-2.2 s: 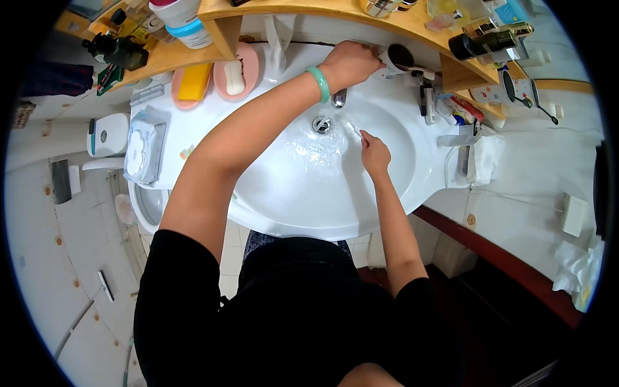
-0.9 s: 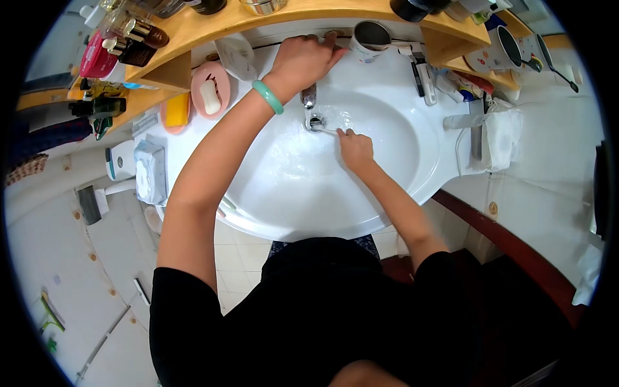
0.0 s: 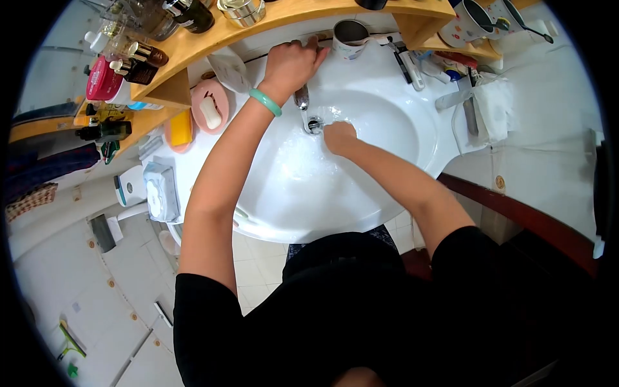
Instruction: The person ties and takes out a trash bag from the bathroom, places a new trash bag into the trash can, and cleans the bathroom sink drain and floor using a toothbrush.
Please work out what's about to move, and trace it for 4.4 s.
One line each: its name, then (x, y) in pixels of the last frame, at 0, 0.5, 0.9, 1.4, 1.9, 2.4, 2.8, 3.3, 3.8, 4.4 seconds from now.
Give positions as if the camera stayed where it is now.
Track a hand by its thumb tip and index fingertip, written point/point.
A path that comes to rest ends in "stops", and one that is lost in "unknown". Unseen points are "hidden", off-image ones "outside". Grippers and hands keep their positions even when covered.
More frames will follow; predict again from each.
white toothbrush: (320, 127) (344, 125) (325, 123) (320, 143) (345, 98) (328, 106) (364, 134) (347, 174) (342, 157) (329, 129)
right hand: (329, 137)/(328, 138) (354, 134)/(349, 126) (338, 141)/(328, 125) (344, 158)/(332, 142) (367, 108)/(355, 96) (353, 114)/(339, 104) (379, 149)/(373, 139) (366, 183)/(357, 178) (362, 167)/(349, 158) (356, 140)/(342, 125)

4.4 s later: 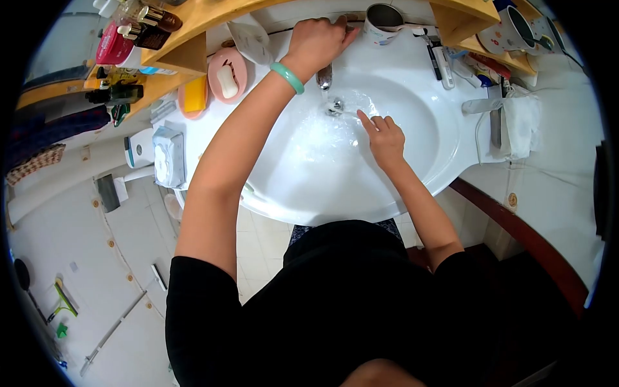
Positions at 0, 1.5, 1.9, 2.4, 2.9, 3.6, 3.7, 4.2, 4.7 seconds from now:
white toothbrush: (348, 114) (326, 116) (347, 120) (348, 131) (334, 142) (152, 216) (150, 225) (160, 223) hidden
pink toothbrush: (242, 195) (242, 195) (242, 195) (242, 195) (204, 184) (139, 234) (137, 240) (147, 235) hidden
green and white toothbrush: (249, 189) (249, 189) (249, 189) (249, 189) (213, 175) (145, 225) (143, 233) (152, 230) hidden
chrome faucet lever: (341, 21) (340, 20) (345, 35) stops
left hand: (355, 33)/(341, 25) (355, 32)/(341, 28) (360, 45)/(348, 30) (232, 178)/(215, 188) (233, 181)/(226, 186) (161, 225)/(161, 220) (158, 230)/(159, 226) (159, 225)/(162, 222) (230, 239)/(232, 239)
right hand: (376, 130)/(363, 112) (336, 129)/(338, 127) (362, 131)/(365, 127) (363, 142)/(366, 142) (343, 157)/(342, 158) (163, 228)/(161, 223) (158, 234)/(155, 228) (185, 224)/(182, 219) (196, 226)/(193, 222)

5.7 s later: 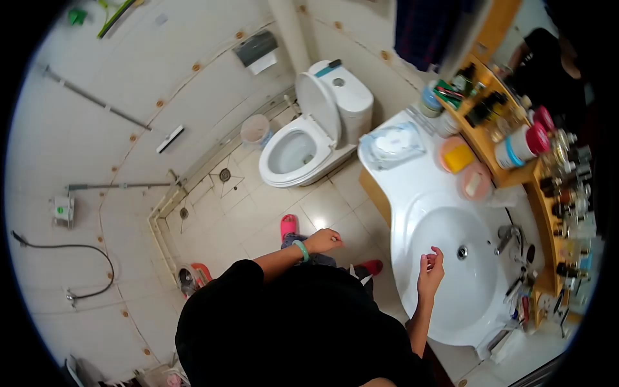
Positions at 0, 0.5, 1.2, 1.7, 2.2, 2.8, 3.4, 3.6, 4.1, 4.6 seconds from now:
left hand: (341, 244)/(338, 243) (214, 214)/(215, 216) (238, 137)/(240, 138) (264, 138)/(265, 138) (267, 138)/(267, 138) (257, 140)/(257, 140) (254, 138)/(255, 138) (252, 135)/(254, 133) (247, 133)/(251, 130) (245, 137)/(243, 136)
right hand: (423, 256)/(430, 248) (250, 201)/(251, 192) (240, 151)/(244, 148) (248, 148)/(250, 147) (245, 147)/(247, 145) (248, 142)/(249, 140) (258, 130)/(262, 127) (255, 130)/(258, 131) (250, 131)/(251, 133) (248, 138)/(249, 137)

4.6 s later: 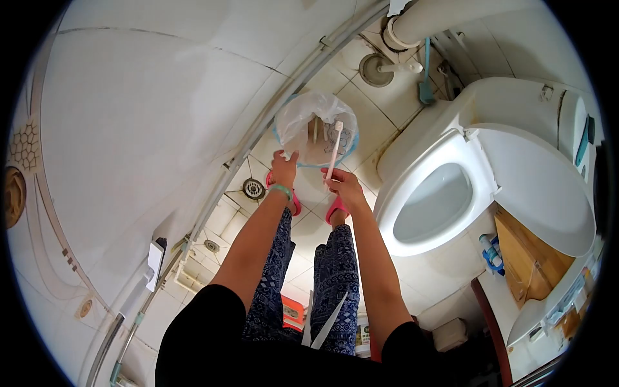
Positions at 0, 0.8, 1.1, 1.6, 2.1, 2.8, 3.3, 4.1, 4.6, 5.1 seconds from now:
pink toothbrush: (334, 154) (348, 169) (347, 181) (363, 227) (419, 235) (423, 191) (437, 185) (427, 190) (407, 164) (379, 113)
small trash can with plastic liner: (316, 130) (289, 157) (287, 159) (284, 155) stops
plunger with white handle: (377, 70) (377, 70) (377, 70) (377, 70) (377, 70) (384, 81) (398, 86) (403, 89) stops
left hand: (295, 155)/(288, 150) (270, 180)/(261, 173) (269, 181)/(257, 182) (262, 245)/(261, 241) (412, 111)/(402, 86) (424, 89)/(421, 80) (438, 98)/(435, 89) (441, 106)/(441, 95) (371, 127)/(370, 122) (342, 221)/(343, 208)
right hand: (327, 181)/(323, 171) (341, 190)/(337, 184) (342, 203)/(337, 198) (364, 252)/(353, 249) (408, 263)/(399, 259) (418, 224)/(409, 218) (431, 216)/(422, 213) (422, 217)/(414, 212) (404, 189)/(396, 191) (367, 97)/(366, 102)

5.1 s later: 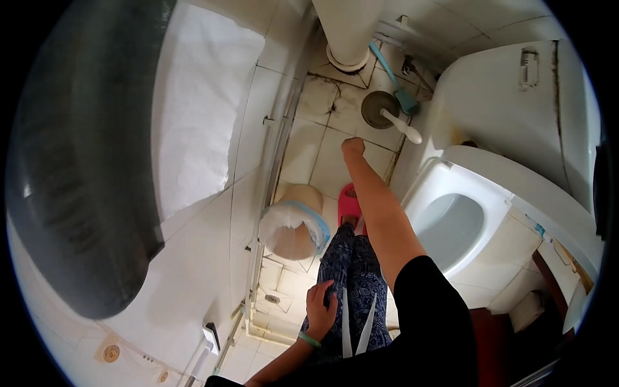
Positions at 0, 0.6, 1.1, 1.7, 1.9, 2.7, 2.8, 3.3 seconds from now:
pink toothbrush: (355, 164) (338, 123) (345, 126) (336, 126) (341, 131) (311, 115) (310, 116) (313, 125)
right hand: (346, 142)/(348, 146) (343, 135)/(338, 138) (348, 135)/(349, 130) (344, 139)/(342, 138) (346, 144)/(342, 145) (320, 123)/(316, 127) (319, 125)/(315, 130) (321, 134)/(318, 134)

